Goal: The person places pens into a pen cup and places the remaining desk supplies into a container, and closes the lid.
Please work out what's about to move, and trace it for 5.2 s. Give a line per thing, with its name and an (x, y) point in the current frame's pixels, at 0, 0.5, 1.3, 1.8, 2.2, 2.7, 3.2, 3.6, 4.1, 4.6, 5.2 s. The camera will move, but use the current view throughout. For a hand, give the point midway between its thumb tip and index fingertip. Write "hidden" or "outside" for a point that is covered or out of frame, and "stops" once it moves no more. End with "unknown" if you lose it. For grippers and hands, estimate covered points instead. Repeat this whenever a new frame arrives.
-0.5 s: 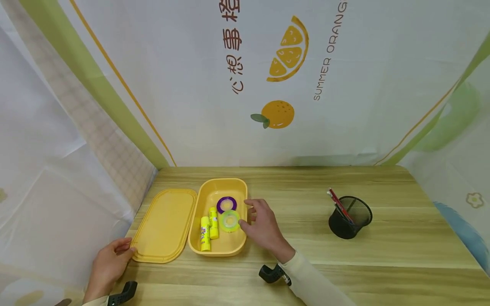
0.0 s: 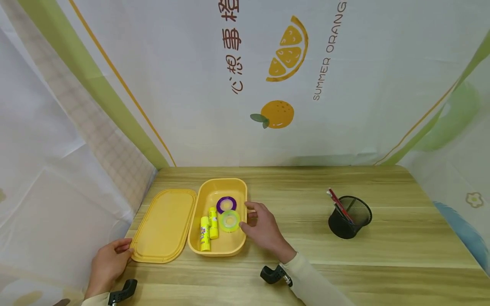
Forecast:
yellow container lid: (164, 225) (163, 226) (162, 224) (162, 223) (163, 220) (165, 212) (168, 207) (177, 206) (194, 202) (211, 204) (215, 208)
left hand: (127, 246) (125, 246) (127, 241) (124, 242) (124, 237) (130, 227) (136, 222) (150, 221) (183, 221) (215, 230) (229, 237)

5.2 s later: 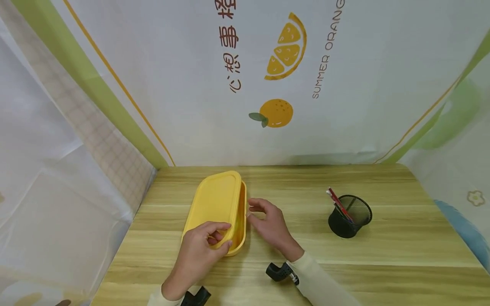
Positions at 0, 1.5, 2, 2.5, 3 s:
left hand: (228, 238) (185, 213) (188, 217) stops

